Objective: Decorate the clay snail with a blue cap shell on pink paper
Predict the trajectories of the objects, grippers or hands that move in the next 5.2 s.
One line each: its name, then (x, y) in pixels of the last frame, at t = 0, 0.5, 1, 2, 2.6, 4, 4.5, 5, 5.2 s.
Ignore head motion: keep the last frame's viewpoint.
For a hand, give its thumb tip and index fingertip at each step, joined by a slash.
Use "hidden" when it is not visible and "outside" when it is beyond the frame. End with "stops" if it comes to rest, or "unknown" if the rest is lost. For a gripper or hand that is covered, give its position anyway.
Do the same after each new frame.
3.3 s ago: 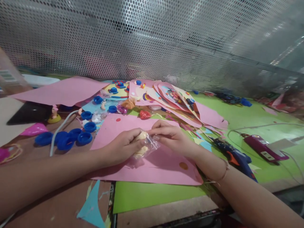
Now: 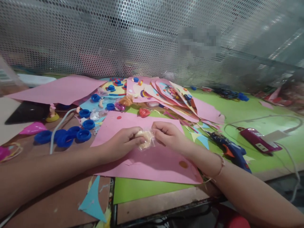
small clear bag of cream clay: (145, 139) (145, 137) (128, 125) (142, 133) (142, 136) (142, 133) (142, 135) (143, 136) (140, 133)
left hand: (146, 138)/(140, 144) (145, 135)/(141, 142) (142, 127)/(125, 129) (145, 137)/(141, 137) (150, 139)/(141, 143) (145, 131)/(141, 136) (148, 135)/(142, 140) (150, 136)/(142, 138) (145, 129)/(139, 134)
right hand: (151, 130)/(158, 138) (156, 121)/(153, 120) (154, 124)/(154, 122) (150, 134)/(145, 132) (144, 137)/(147, 137) (152, 130)/(149, 130) (152, 133)/(148, 136) (145, 137)/(146, 142) (157, 119)/(159, 122)

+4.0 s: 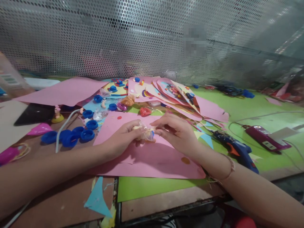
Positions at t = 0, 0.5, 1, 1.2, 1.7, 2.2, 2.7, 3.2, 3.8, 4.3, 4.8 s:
small clear bag of cream clay: (144, 132) (144, 134) (145, 135) (141, 132) (138, 124) (136, 117) (138, 119) (138, 119) (138, 119) (142, 120) (153, 100)
small cream clay piece: hidden hidden hidden (160, 117) (159, 117) (157, 118) (145, 128) (152, 133) (147, 133) (138, 120) (136, 117)
left hand: (147, 130)/(143, 135) (150, 134)/(144, 139) (152, 134)/(145, 137) (147, 128)/(141, 133) (143, 122)/(140, 127) (137, 123)/(140, 112) (145, 128)/(145, 131) (149, 135)/(154, 138) (148, 135)/(147, 134) (143, 122)/(139, 119) (140, 117)/(137, 121)
right hand: (154, 129)/(150, 129) (154, 131)/(150, 135) (147, 136)/(148, 141) (159, 117)/(161, 121) (159, 118)/(156, 110) (156, 117)/(158, 120) (147, 135)/(145, 128) (147, 137)/(161, 136) (148, 142)/(147, 123) (148, 122)/(141, 124) (162, 108)/(156, 103)

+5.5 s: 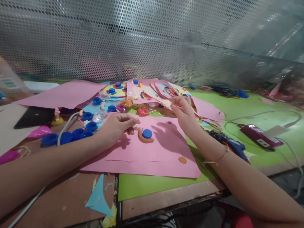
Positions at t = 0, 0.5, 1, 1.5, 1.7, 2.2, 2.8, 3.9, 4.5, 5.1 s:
small cream clay piece: (137, 119) (142, 121) (147, 130) (178, 97) (172, 102) hidden hidden (163, 117) (163, 116) (160, 114)
left hand: (142, 121)/(139, 125) (145, 119)/(143, 118) (151, 133)/(149, 131) (146, 127)/(142, 128) (144, 122)/(140, 124) (143, 125)/(139, 122) (112, 141)/(111, 148) (109, 156)/(115, 158) (107, 151)/(111, 154) (106, 140)/(108, 144)
right hand: (172, 105)/(169, 104) (156, 121)/(152, 115) (150, 130)/(144, 133) (176, 99)/(177, 104) (172, 101)/(174, 100) (161, 110)/(159, 109) (161, 113)/(159, 112) (161, 116)/(160, 116) (157, 117)/(161, 117) (158, 114)/(160, 116)

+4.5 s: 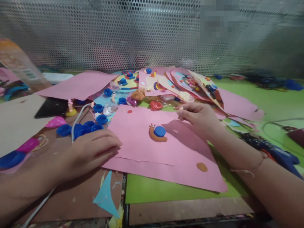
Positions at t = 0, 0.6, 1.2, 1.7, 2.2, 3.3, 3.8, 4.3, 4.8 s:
pink paper sheet with clay snail: (157, 142) (157, 142) (158, 147) (163, 145) stops
small cream clay piece: (180, 111) (177, 109) (132, 163) (126, 170) (127, 170) (143, 172) stops
left hand: (115, 147)/(119, 151) (114, 135)/(116, 138) (115, 148)/(119, 152) (122, 164)/(123, 168) (118, 167)/(118, 176) unknown
right hand: (173, 112)/(176, 112) (175, 109)/(176, 110) (137, 164)/(130, 166) (134, 175)/(127, 177) (140, 183)/(130, 178) unknown

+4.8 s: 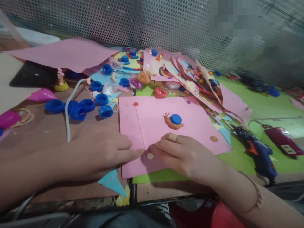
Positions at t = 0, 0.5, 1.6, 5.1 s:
left hand: (120, 154)/(139, 157) (118, 152)/(138, 154) (130, 147)/(137, 145) unknown
right hand: (158, 154)/(157, 157) (161, 148)/(158, 152) (157, 158)/(143, 146) (149, 169)/(139, 142)

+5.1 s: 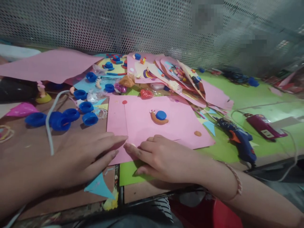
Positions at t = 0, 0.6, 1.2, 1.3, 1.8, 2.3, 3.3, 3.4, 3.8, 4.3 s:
pink paper sheet with clay snail: (155, 127) (142, 135) (145, 132) stops
tiny cream clay ball: hidden hidden (149, 116) (150, 116) (154, 117) (153, 114) (154, 112) (154, 113) (154, 114) (140, 102)
right hand: (135, 171)/(125, 146) (136, 176)/(117, 158) (152, 116)/(147, 106) (152, 118)/(146, 109) (152, 115)/(149, 117) (154, 113)/(148, 114) (153, 115)/(155, 119) (155, 114)/(156, 119) (151, 115)/(156, 123) (155, 105)/(151, 108)

